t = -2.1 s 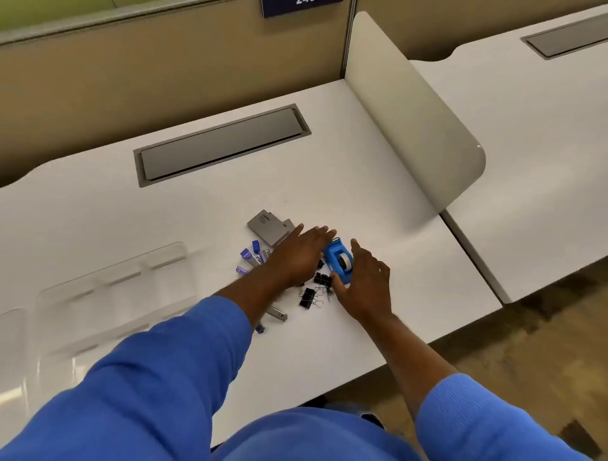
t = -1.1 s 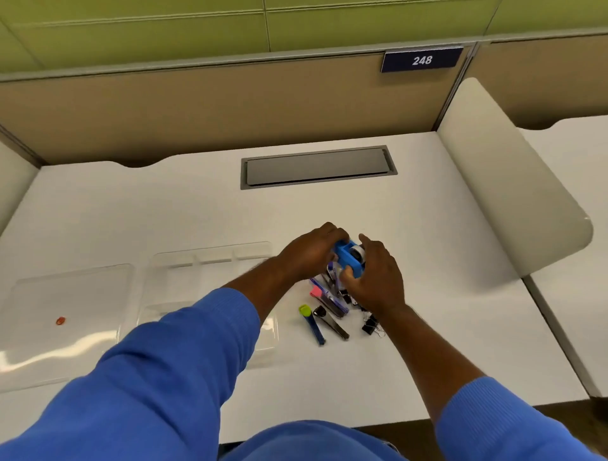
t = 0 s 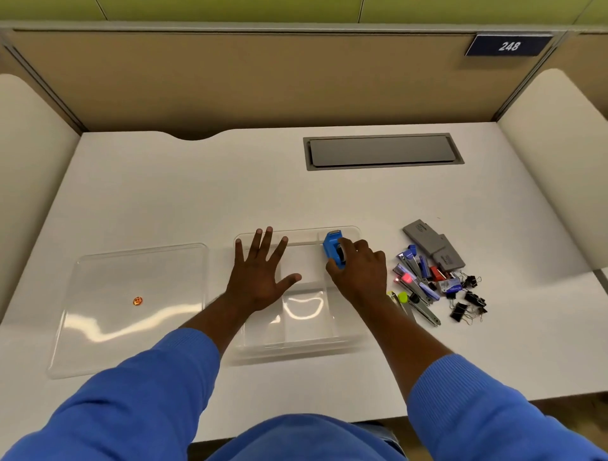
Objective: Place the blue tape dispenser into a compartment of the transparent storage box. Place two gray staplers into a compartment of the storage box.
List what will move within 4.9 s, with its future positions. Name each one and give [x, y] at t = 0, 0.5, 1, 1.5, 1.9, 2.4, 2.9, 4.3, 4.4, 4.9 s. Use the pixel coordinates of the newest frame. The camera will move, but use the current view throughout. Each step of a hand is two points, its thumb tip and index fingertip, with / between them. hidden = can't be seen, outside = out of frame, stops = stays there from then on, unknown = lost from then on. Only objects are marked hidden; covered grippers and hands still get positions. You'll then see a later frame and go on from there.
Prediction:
flat gray case: [424, 237] [424, 237] [424, 237] [424, 237] [424, 237] [424, 237] [427, 232] [436, 224] [433, 221] [367, 222]
flat gray case: [447, 255] [447, 255] [447, 255] [447, 255] [447, 255] [447, 255] [446, 245] [452, 240] [451, 238] [415, 223]
left hand: [295, 273]/[281, 235] [295, 273]/[280, 235] [304, 267]/[286, 226] [357, 265]/[339, 219] [418, 253]/[394, 211] [443, 245]/[418, 211] [441, 244]/[413, 217] [437, 217]/[424, 211] [431, 216]/[419, 209] [362, 222]/[355, 214]
right hand: [333, 259]/[343, 242] [327, 265]/[341, 251] [328, 263]/[346, 237] [366, 261]/[389, 226] [424, 255]/[440, 226] [445, 255]/[460, 232] [444, 253]/[456, 227] [448, 242]/[452, 212] [449, 240]/[454, 210] [430, 223]/[427, 207]

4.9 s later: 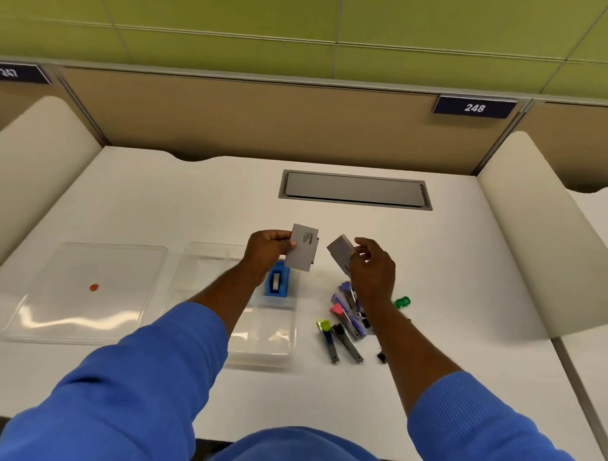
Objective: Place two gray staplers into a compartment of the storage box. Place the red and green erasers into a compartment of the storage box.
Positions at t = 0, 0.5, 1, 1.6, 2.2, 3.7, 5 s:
flat gray case: [302, 247] [236, 261] [239, 273] [239, 276] hidden hidden hidden
flat gray case: [342, 253] [278, 254] [270, 257] [259, 254] [234, 271] [242, 274] [242, 274]
left hand: [293, 245]/[292, 238] [229, 261]/[228, 256] [238, 269]/[233, 261] [237, 262]/[230, 245] [215, 289]/[204, 244] [299, 294]/[287, 242] [370, 312]/[365, 287]
right hand: [357, 255]/[358, 241] [285, 254]/[295, 241] [278, 256]/[287, 245] [267, 251]/[272, 244] [241, 267]/[244, 262] [301, 287]/[330, 256] [406, 309]/[399, 296]

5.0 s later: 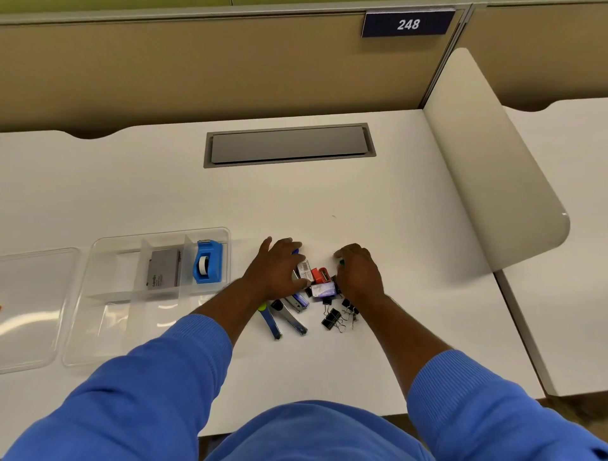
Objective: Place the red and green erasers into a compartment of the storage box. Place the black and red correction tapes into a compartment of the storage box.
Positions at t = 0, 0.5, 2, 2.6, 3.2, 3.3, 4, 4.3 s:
green sharpener: [340, 260] [344, 262] [136, 268] [129, 272] [134, 273] stops
orange-red sharpener: [316, 276] [317, 274] [123, 274] stops
left hand: [308, 280]/[303, 254] [321, 279]/[312, 265] [110, 287]/[104, 266] [102, 282]/[98, 259] [190, 274]/[186, 252] [213, 275]/[210, 255] [304, 292]/[304, 278] [310, 297]/[308, 281]
right hand: [346, 269]/[339, 257] [350, 271]/[341, 256] [115, 281]/[115, 268] [106, 283]/[112, 266] [193, 280]/[196, 262] [217, 280]/[220, 263] [335, 284]/[324, 272] [321, 275]/[324, 269]

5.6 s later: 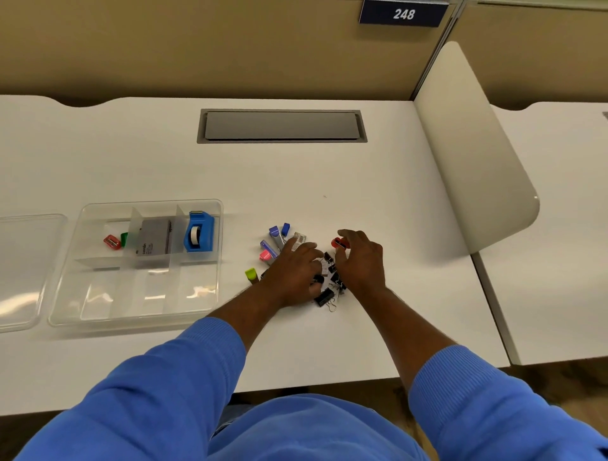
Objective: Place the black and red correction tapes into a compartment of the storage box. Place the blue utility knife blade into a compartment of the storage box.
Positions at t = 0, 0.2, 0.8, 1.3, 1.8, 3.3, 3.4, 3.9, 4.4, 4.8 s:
dark red sharpener: [338, 242] [327, 234] [214, 218] [127, 229] [118, 235] [124, 231] stops
black sharpener: [318, 278] [305, 259] [192, 230] [106, 238] [101, 237] [103, 243] stops
blue sharpener: [285, 229] [285, 229] [285, 229] [285, 229] [285, 229] [285, 229] [285, 229] [286, 227] [255, 212] [185, 219]
left hand: [319, 282]/[319, 272] [307, 265]/[304, 256] [185, 234]/[180, 229] [90, 242]/[84, 239] [81, 237]/[77, 231] [274, 241]/[268, 214] [280, 243]/[271, 212] [277, 239]/[267, 210] [253, 213]/[248, 210] [187, 217]/[185, 219]
right hand: [343, 249]/[340, 232] [331, 240]/[327, 227] [209, 225]/[207, 216] [110, 235]/[111, 224] [99, 229]/[100, 217] [287, 230]/[284, 217] [289, 230]/[287, 217] [289, 230]/[285, 218] [254, 223]/[250, 205] [190, 231]/[182, 217]

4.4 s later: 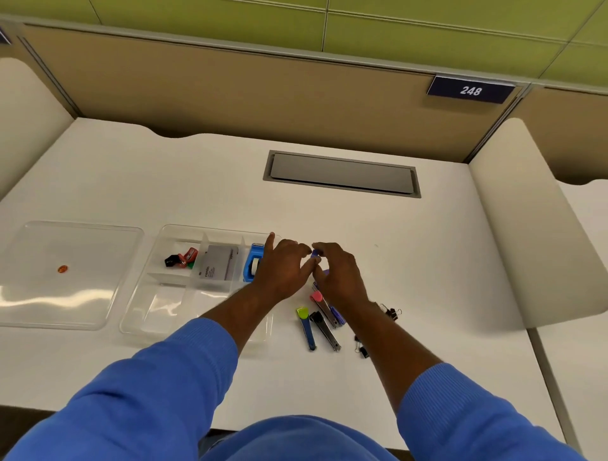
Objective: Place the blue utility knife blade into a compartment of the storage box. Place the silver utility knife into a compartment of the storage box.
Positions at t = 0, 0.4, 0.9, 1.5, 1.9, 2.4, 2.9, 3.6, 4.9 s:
blue sharpener: [315, 254] [254, 251] [179, 254] [181, 266] [182, 274] stops
eraser in white and blue sleeve: [348, 289] [348, 289] [348, 289] [348, 289] [348, 289] [348, 289] [348, 289] [357, 285] [239, 299]
eraser in white and blue sleeve: [364, 318] [364, 318] [364, 318] [364, 318] [364, 318] [364, 318] [364, 318] [365, 309] [253, 309]
left hand: [316, 256]/[309, 251] [258, 251]/[254, 252] [175, 258]/[174, 244] [195, 265]/[196, 233] [247, 270]/[244, 230] [326, 285]/[324, 253] [353, 294]/[348, 271] [361, 294]/[354, 275] [243, 310]/[234, 282]
right hand: [316, 265]/[314, 248] [259, 265]/[255, 251] [195, 268]/[195, 253] [199, 263]/[224, 240] [248, 271]/[274, 242] [342, 292]/[357, 270] [364, 323]/[364, 296] [375, 321]/[369, 298] [243, 320]/[252, 310]

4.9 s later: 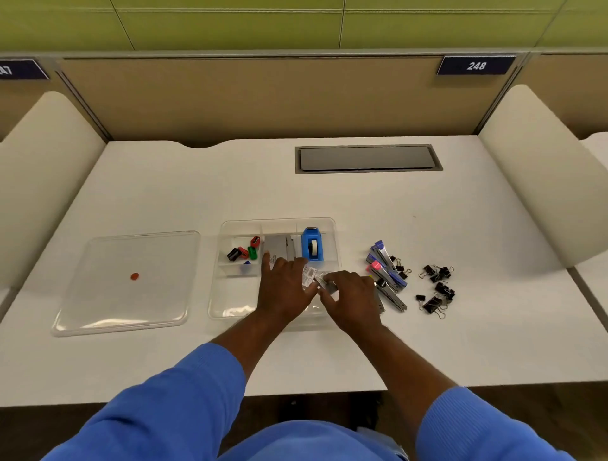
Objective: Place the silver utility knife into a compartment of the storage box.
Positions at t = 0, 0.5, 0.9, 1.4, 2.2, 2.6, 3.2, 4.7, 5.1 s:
eraser in white and blue sleeve: [309, 276] [310, 280] [311, 284] [312, 288] [312, 288] [312, 288] [312, 288] [312, 288] hidden
slim blue-capped lead case: [381, 271] [381, 271] [381, 271] [381, 271] [387, 265] [386, 264] [379, 250] [323, 287] [323, 287]
slim blue-capped lead case: [393, 275] [393, 275] [393, 275] [393, 275] [402, 275] [404, 275] [400, 257] [326, 282] [326, 282]
left hand: [319, 281]/[304, 260] [321, 281]/[308, 261] [342, 281]/[334, 262] [386, 269]/[376, 253] [391, 262]/[375, 246] [398, 265]/[374, 247] [388, 254]/[372, 242] [327, 291]/[309, 264] [341, 285]/[322, 247]
right hand: [321, 290]/[326, 281] [321, 290]/[328, 277] [354, 290]/[358, 278] [407, 285]/[405, 273] [411, 280]/[407, 271] [411, 282]/[406, 272] [403, 264]/[397, 254] [336, 281]/[335, 267] [343, 282]/[354, 256]

